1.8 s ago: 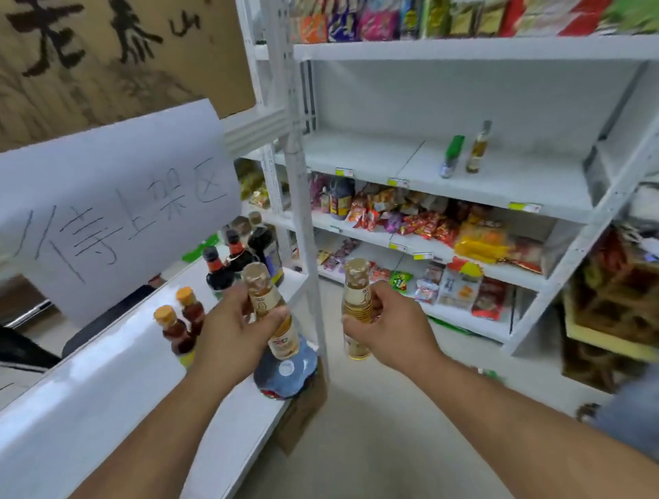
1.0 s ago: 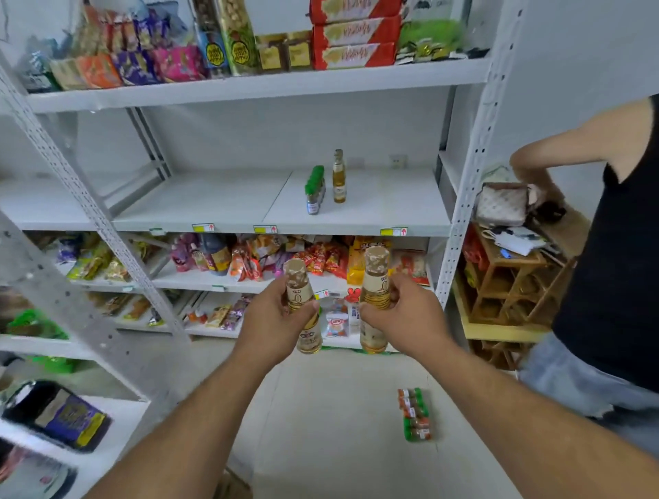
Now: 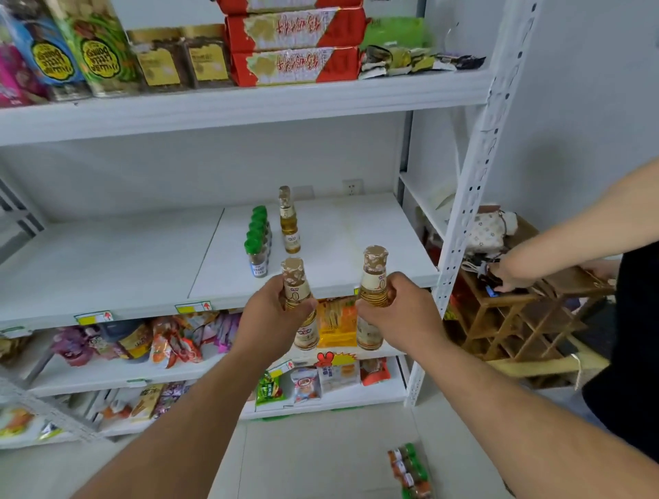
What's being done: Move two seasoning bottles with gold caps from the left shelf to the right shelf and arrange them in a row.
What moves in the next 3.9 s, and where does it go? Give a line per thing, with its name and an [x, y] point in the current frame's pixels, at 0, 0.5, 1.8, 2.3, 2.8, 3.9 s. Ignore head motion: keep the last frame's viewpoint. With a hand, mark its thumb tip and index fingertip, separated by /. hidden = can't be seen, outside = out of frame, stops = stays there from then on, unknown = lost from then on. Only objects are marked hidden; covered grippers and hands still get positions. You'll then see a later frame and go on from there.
gold-capped bottle of amber seasoning: [301, 305] [298, 262] [292, 245] [294, 245] [292, 246] [288, 233]
gold-capped bottle of amber seasoning: [372, 298] [360, 256] [339, 236] stops
left hand: [312, 297]/[305, 291] [307, 255]/[300, 247] [298, 241]/[292, 234] [300, 243]/[293, 234] [284, 268]/[280, 263] [288, 252]/[290, 241]
right hand: [356, 301]/[375, 293] [348, 257]/[363, 251] [330, 240]/[342, 233] [328, 244]/[339, 235] [319, 263]/[320, 260] [297, 244]/[293, 239]

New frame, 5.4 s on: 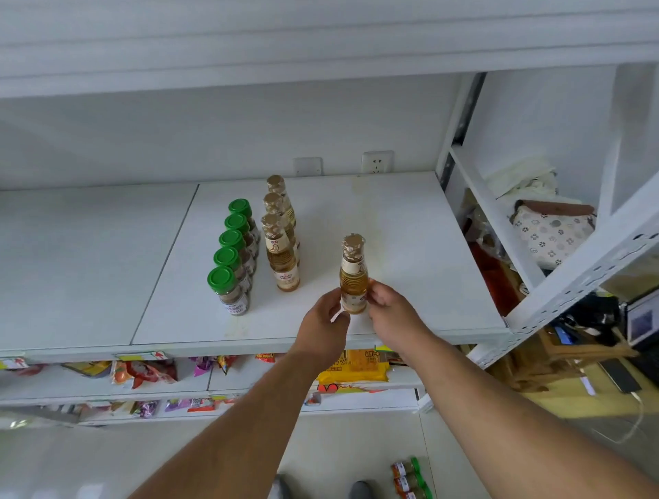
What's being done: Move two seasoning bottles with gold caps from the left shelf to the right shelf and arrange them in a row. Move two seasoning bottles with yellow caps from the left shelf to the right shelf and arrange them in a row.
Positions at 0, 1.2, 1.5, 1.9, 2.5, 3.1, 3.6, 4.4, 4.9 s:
gold-capped bottle of amber seasoning: [353, 276] [280, 281] stops
left hand: [342, 312]/[341, 288] [275, 330]/[278, 295] [276, 327]/[283, 291] [278, 323]/[277, 290] [199, 406]/[170, 369] outside unknown
right hand: [367, 298]/[357, 277] [296, 312]/[284, 290] [293, 310]/[283, 286] [291, 307]/[281, 290] [220, 405]/[231, 353] outside unknown

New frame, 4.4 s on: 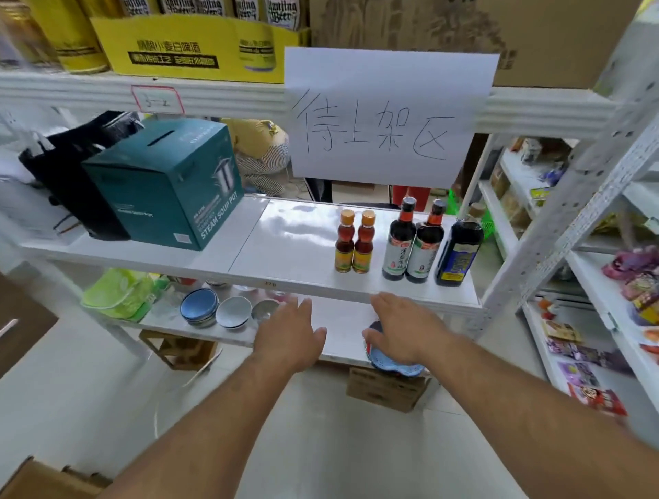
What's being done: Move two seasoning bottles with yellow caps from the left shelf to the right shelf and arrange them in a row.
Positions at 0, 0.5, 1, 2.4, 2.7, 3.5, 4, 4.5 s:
yellow-capped bottle of dark seasoning: [345, 242] [345, 242] [345, 242] [375, 264] [511, 320] outside outside outside
yellow-capped bottle of dark seasoning: [364, 243] [364, 243] [364, 243] [414, 286] [566, 370] outside outside outside
left hand: [324, 323]/[307, 294] [346, 290]/[331, 263] [343, 266]/[331, 249] [383, 270]/[386, 255] [525, 334]/[532, 316] outside outside outside
right hand: [364, 327]/[373, 294] [370, 297]/[381, 269] [361, 266]/[374, 252] [403, 283]/[417, 274] [551, 363]/[576, 353] outside outside outside

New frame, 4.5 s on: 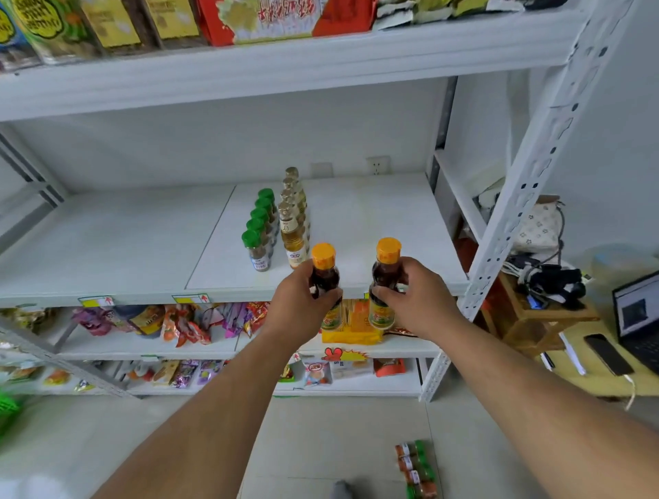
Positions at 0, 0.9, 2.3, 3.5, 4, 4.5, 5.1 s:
yellow-capped bottle of dark seasoning: [326, 287] [334, 231] [334, 233] [334, 232] [336, 227] [337, 214] [336, 210]
yellow-capped bottle of dark seasoning: [385, 284] [376, 231] stops
left hand: [340, 286]/[330, 273] [344, 235]/[338, 226] [330, 271]/[317, 256] [326, 255]/[338, 245] [330, 248]/[336, 234] [333, 237]/[335, 223] [355, 253]/[351, 242]
right hand: [374, 287]/[384, 267] [367, 233]/[376, 221] [357, 262]/[357, 258] [348, 248]/[342, 239] [348, 246]/[346, 236] [346, 230]/[347, 221] [391, 251]/[386, 243]

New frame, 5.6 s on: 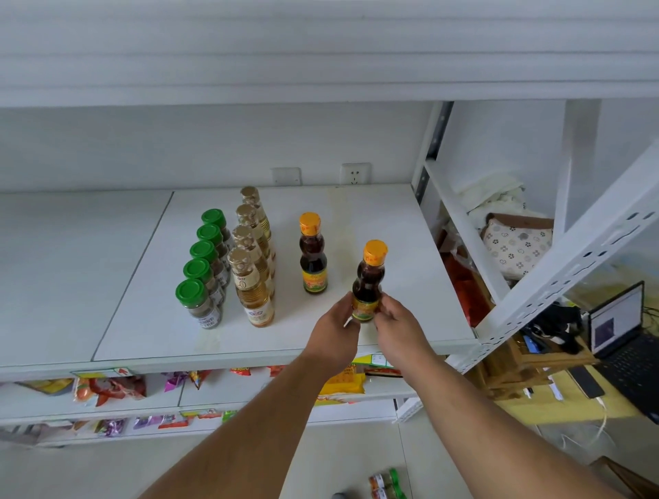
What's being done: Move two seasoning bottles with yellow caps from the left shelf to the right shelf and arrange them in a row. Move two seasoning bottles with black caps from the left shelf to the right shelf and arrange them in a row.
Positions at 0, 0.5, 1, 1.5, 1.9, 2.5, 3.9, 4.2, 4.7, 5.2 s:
yellow-capped bottle of dark seasoning: [368, 282] [315, 284] stops
left hand: [351, 323]/[360, 289] [304, 324]/[312, 292] [298, 332]/[312, 297] [303, 328]/[296, 298] [266, 366]/[256, 332] outside unknown
right hand: [379, 308]/[369, 288] [329, 309]/[320, 290] [325, 309]/[312, 292] [326, 310]/[318, 298] [298, 356]/[303, 332] outside unknown

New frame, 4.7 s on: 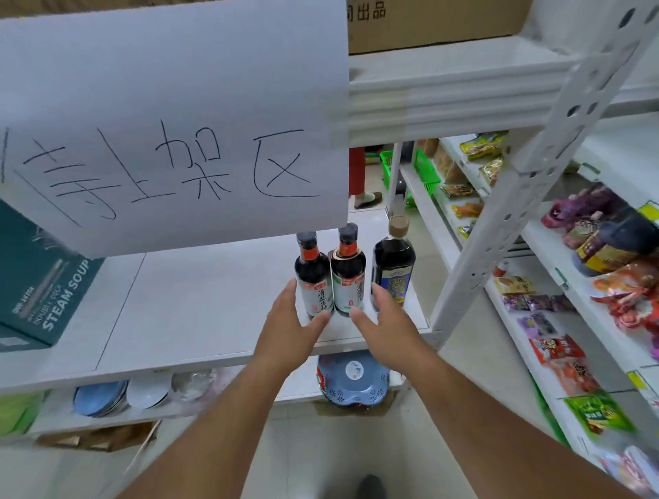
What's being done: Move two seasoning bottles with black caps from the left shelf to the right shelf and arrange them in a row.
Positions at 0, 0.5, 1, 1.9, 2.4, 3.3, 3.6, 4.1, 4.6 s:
black-capped soy sauce bottle with red neck: [314, 278] [314, 278] [303, 283] [289, 320] [412, 400] hidden hidden hidden hidden
black-capped soy sauce bottle with red neck: [348, 272] [348, 272] [337, 277] [341, 316] [533, 487] hidden hidden hidden hidden
left hand: [329, 309]/[295, 275] [330, 295]/[310, 263] [315, 300]/[302, 271] [305, 340]/[296, 306] [427, 444]/[426, 387] unknown
right hand: [350, 306]/[370, 279] [341, 298]/[362, 265] [328, 296]/[346, 265] [322, 336]/[343, 313] [474, 477]/[535, 470] unknown

